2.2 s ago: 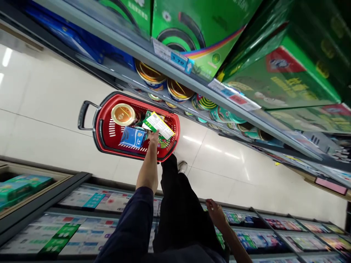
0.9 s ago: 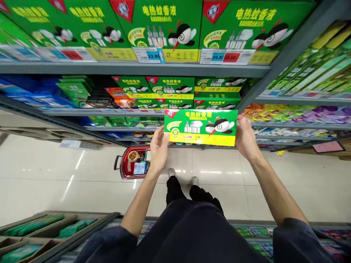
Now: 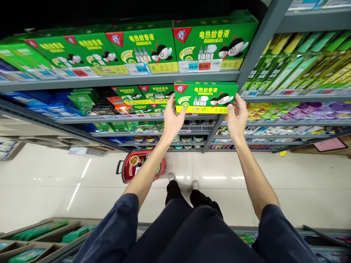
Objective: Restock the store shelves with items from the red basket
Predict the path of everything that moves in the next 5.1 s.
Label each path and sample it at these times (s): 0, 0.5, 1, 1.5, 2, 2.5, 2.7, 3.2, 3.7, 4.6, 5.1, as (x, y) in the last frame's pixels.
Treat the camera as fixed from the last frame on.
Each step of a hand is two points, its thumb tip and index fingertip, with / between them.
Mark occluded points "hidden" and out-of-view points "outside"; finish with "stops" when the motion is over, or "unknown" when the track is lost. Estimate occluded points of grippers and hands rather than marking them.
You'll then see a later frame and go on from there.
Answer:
left hand: (188, 106)/(177, 94) (192, 111)/(180, 97) (191, 112)/(181, 95) (195, 112)/(181, 94) (196, 112)/(182, 96) (189, 114)/(181, 99) (176, 109)/(171, 96) (165, 101)/(161, 86) (171, 99)/(165, 86) stops
right hand: (229, 103)/(232, 91) (224, 108)/(232, 95) (221, 109)/(232, 96) (215, 110)/(229, 96) (209, 111)/(225, 95) (198, 110)/(216, 96) (188, 108)/(217, 98) (186, 102)/(217, 96) (186, 99)/(217, 93) (187, 97)/(218, 92) (188, 95)/(217, 90)

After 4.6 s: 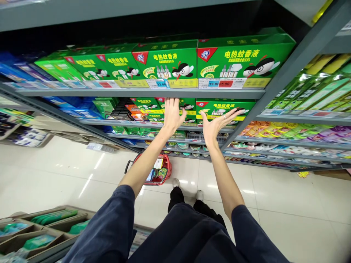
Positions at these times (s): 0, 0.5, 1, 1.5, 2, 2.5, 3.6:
left hand: (184, 109)/(181, 98) (187, 110)/(183, 98) (186, 109)/(183, 98) (157, 114)/(152, 107) (195, 128)/(196, 128) (197, 125)/(196, 125) (147, 175)/(150, 181)
right hand: (202, 111)/(236, 108) (203, 109)/(235, 106) (204, 107)/(234, 105) (214, 136)/(223, 129) (225, 131)/(224, 129) (210, 125)/(211, 125) (185, 180)/(185, 184)

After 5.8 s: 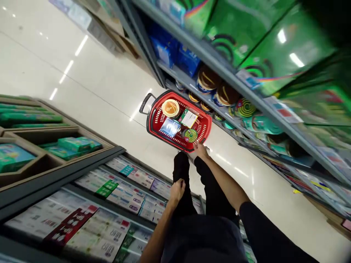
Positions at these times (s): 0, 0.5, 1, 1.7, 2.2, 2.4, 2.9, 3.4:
small green mosquito coil box: (189, 118) (189, 118) (186, 117) (224, 172) hidden hidden hidden outside
left hand: (183, 181)/(185, 182) (176, 179)/(179, 179) (179, 180)/(181, 180) (209, 194)/(203, 164) unknown

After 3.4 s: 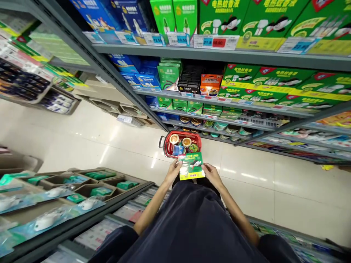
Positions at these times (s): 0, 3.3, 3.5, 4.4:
small green mosquito coil box: (191, 166) (193, 158) (200, 159) (199, 169)
right hand: (202, 165)/(199, 163) (199, 166)/(199, 160) (210, 166)/(208, 161) (210, 171)/(206, 166)

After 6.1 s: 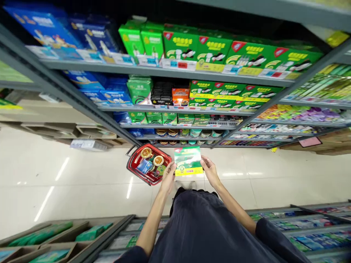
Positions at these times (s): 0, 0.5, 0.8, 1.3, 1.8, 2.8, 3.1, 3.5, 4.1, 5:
small green mosquito coil box: (188, 161) (209, 149) (204, 155) (198, 143) (182, 150) (196, 151) (190, 151) (191, 159) (190, 155) (192, 147)
left hand: (176, 164)/(176, 162) (200, 158)/(194, 148) (196, 161)/(191, 153) (189, 150)/(188, 143) (176, 156)/(172, 153) (192, 149)/(189, 149) (187, 151)/(185, 150) (186, 158)/(186, 158) (186, 155)/(186, 152) (187, 147)/(187, 143)
right hand: (201, 160)/(199, 157) (227, 153)/(220, 146) (221, 156)/(214, 150) (213, 147)/(210, 142) (200, 148)/(196, 144) (203, 151)/(203, 151) (196, 153)/(197, 151) (197, 159)/(197, 158) (196, 156)/(196, 152) (197, 148)/(197, 144)

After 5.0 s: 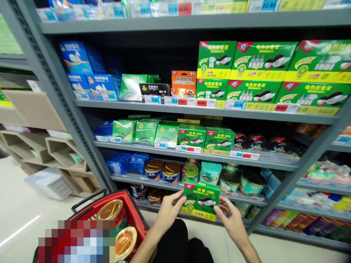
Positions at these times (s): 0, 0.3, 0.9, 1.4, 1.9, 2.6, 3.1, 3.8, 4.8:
small green mosquito coil box: (201, 202) (216, 186) (232, 151) (218, 147) (197, 134) (197, 134) (219, 136) (223, 138) (225, 138)
left hand: (188, 197)/(190, 189) (200, 182)/(202, 175) (215, 151)/(215, 145) (201, 146)/(201, 143) (182, 135)/(183, 132) (185, 132)/(185, 130) (202, 137)/(203, 132) (211, 141)/(210, 134) (212, 145)/(210, 139)
right hand: (215, 206)/(214, 199) (225, 193)/(227, 187) (240, 155)/(243, 149) (226, 151)/(229, 146) (207, 138)/(209, 133) (205, 137)/(208, 136) (226, 137)/(229, 132) (224, 147)/(232, 132) (227, 148)/(236, 134)

